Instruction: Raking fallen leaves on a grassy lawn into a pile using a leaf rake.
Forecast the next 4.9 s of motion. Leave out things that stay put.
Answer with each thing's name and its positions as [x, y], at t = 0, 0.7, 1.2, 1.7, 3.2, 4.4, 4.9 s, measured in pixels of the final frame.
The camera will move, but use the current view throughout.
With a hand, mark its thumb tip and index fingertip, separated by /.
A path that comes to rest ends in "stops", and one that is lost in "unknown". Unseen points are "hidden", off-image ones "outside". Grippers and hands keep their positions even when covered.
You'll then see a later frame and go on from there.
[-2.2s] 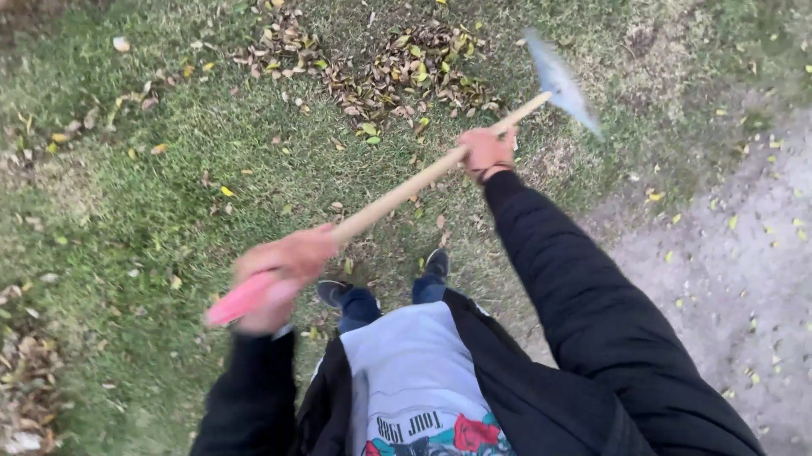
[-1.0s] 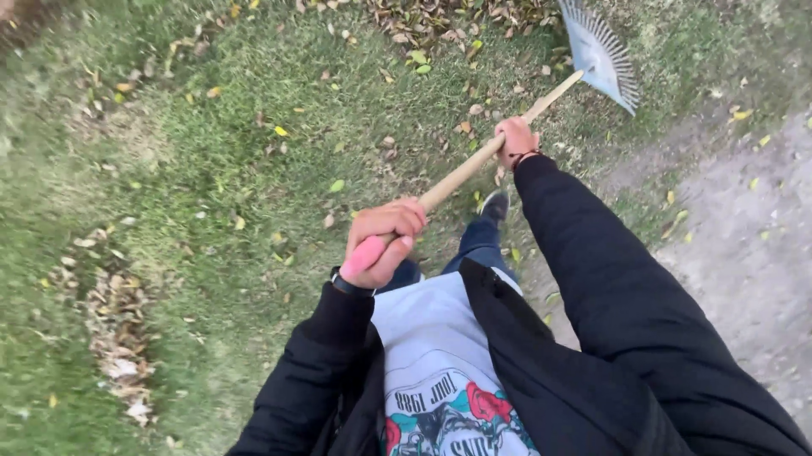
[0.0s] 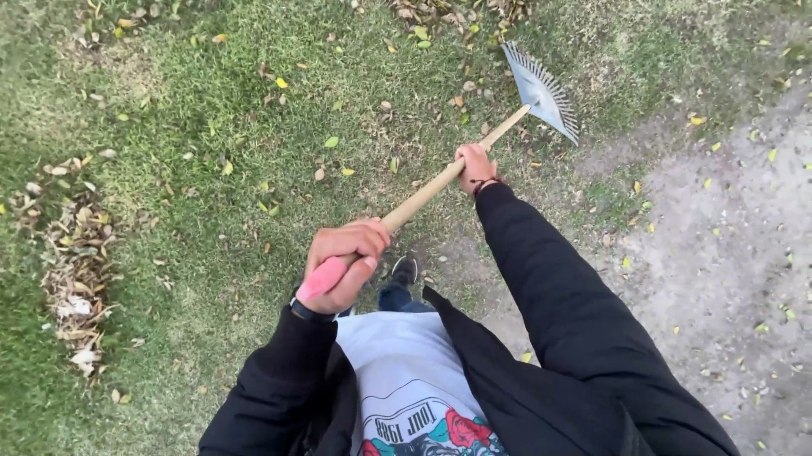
leaf rake with wooden handle and pink grip: [439, 184] [254, 297] [22, 438] [112, 413] outside [363, 165] [264, 215]
left hand: [377, 256]/[373, 273] [56, 447]/[71, 453] outside outside outside [238, 222]/[242, 223] [111, 291]/[110, 299]
right hand: [459, 166]/[460, 162] [324, 254]/[321, 251] [161, 350]/[158, 359] [229, 332]/[237, 323] [145, 337]/[133, 334] [416, 146]/[428, 144] [327, 195]/[333, 185]

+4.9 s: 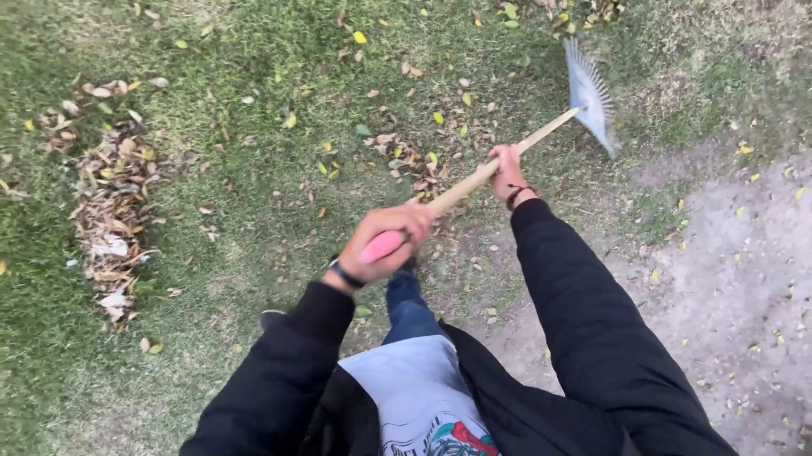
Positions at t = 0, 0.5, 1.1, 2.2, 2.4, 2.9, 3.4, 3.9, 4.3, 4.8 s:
leaf rake with wooden handle and pink grip: [477, 179] [160, 327] [175, 365] [202, 353] [45, 391] outside [143, 406] outside outside outside
small bunch of dry leaves: [409, 160] [283, 224] [367, 180] [367, 180] [328, 192] [356, 180] [374, 172] stops
left hand: [418, 242]/[418, 251] outside outside outside outside outside outside outside unknown
right hand: [482, 165]/[493, 156] [291, 243]/[284, 240] [329, 261]/[323, 255] [293, 289]/[290, 290] [191, 302]/[189, 303] [18, 393]/[21, 398] [288, 311]/[290, 314] [104, 341]/[108, 343] outside [63, 356]/[63, 353]

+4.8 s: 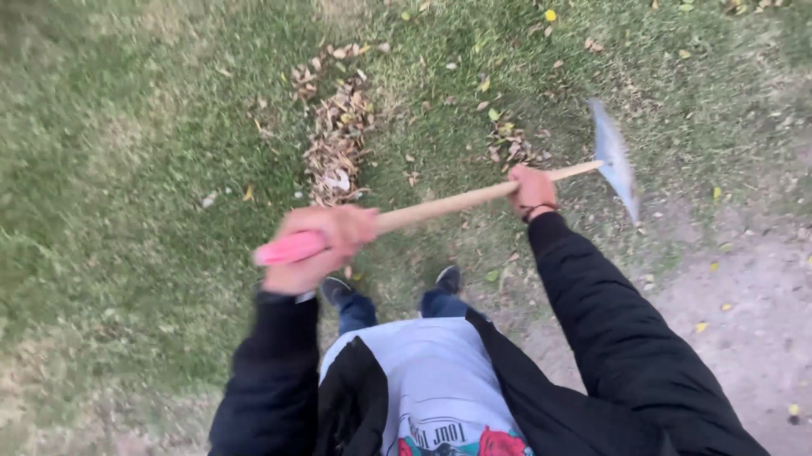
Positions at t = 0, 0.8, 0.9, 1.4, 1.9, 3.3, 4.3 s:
leaf rake with wooden handle and pink grip: [471, 198] [296, 169] [227, 167] [139, 169] [433, 197] [197, 329] [401, 309]
small bunch of dry leaves: [513, 143] [513, 143] [499, 142] [249, 121] [430, 156] stops
left hand: [359, 249]/[345, 260] [135, 192]/[119, 197] outside outside [299, 235]/[294, 237] outside [292, 396]/[291, 401]
right hand: [513, 187]/[515, 183] [370, 162]/[375, 165] [323, 164]/[323, 166] [286, 169]/[283, 159] [493, 192]/[489, 193] [304, 268]/[310, 277] [442, 273]/[445, 269]

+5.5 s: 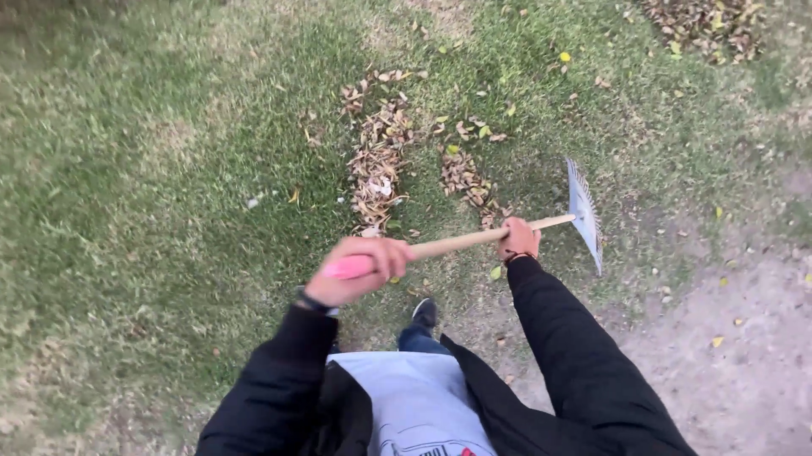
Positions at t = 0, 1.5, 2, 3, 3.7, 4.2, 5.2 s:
leaf rake with wooden handle and pink grip: [473, 238] [180, 250] [365, 242] outside [256, 388] [571, 334] outside
left hand: [394, 277]/[384, 282] outside [220, 283]/[207, 288] outside outside [491, 439]/[471, 435] outside
right hand: [506, 233]/[505, 233] [295, 233]/[297, 229] [430, 230]/[431, 236] [90, 344]/[79, 346] [373, 329]/[372, 330] [594, 308]/[593, 303] outside

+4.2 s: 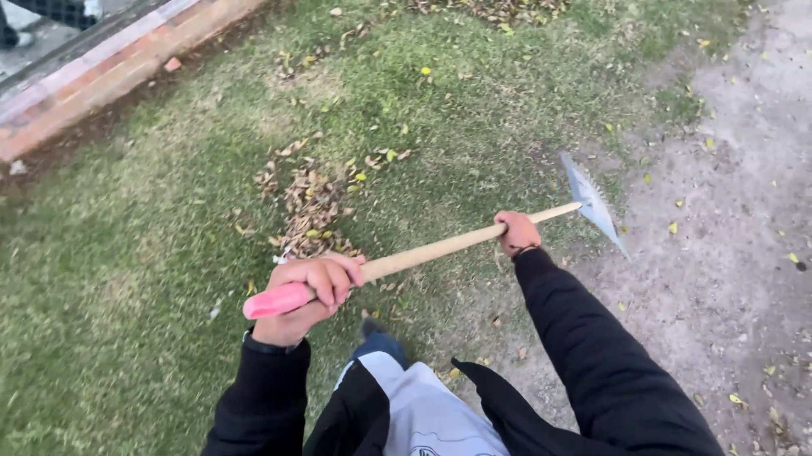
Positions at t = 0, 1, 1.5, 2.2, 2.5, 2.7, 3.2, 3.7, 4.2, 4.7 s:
leaf rake with wooden handle and pink grip: [455, 243] outside outside outside outside outside outside outside outside outside
pile of brown and yellow leaves: [507, 9] [507, 9] [507, 9] [507, 9] [507, 9] [507, 9] [507, 9] outside outside outside
left hand: [346, 303]/[331, 308] outside outside outside outside outside outside outside outside outside
right hand: [502, 231]/[498, 227] [595, 17]/[589, 16] outside outside outside outside outside outside outside outside

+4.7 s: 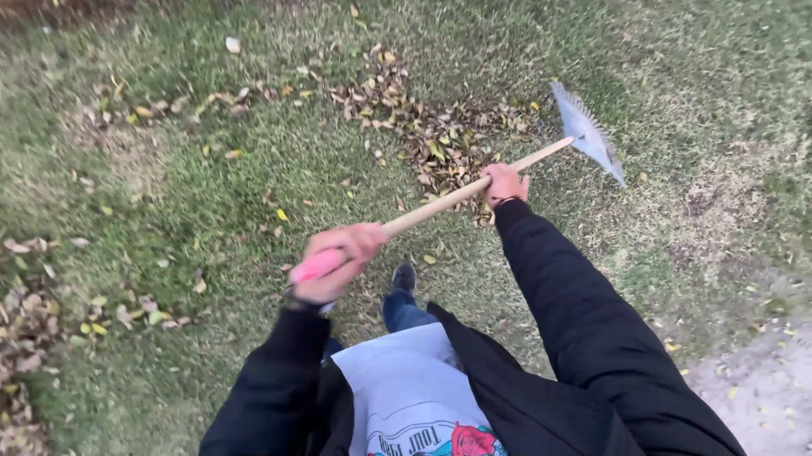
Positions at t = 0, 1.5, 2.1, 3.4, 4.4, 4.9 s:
leaf rake with wooden handle and pink grip: [455, 198] [99, 397] [451, 281] outside [511, 195] [434, 216]
pile of brown and yellow leaves: [444, 137] [221, 330] [381, 248] [249, 319] [401, 148] [401, 148]
left hand: [372, 258]/[363, 264] outside [379, 371]/[375, 378] outside [469, 262]/[466, 261] [384, 290]/[380, 297]
right hand: [486, 177]/[485, 180] [233, 301]/[227, 301] [480, 245]/[482, 242] [177, 436]/[178, 441] [520, 177]/[520, 172] [435, 194]/[444, 190]

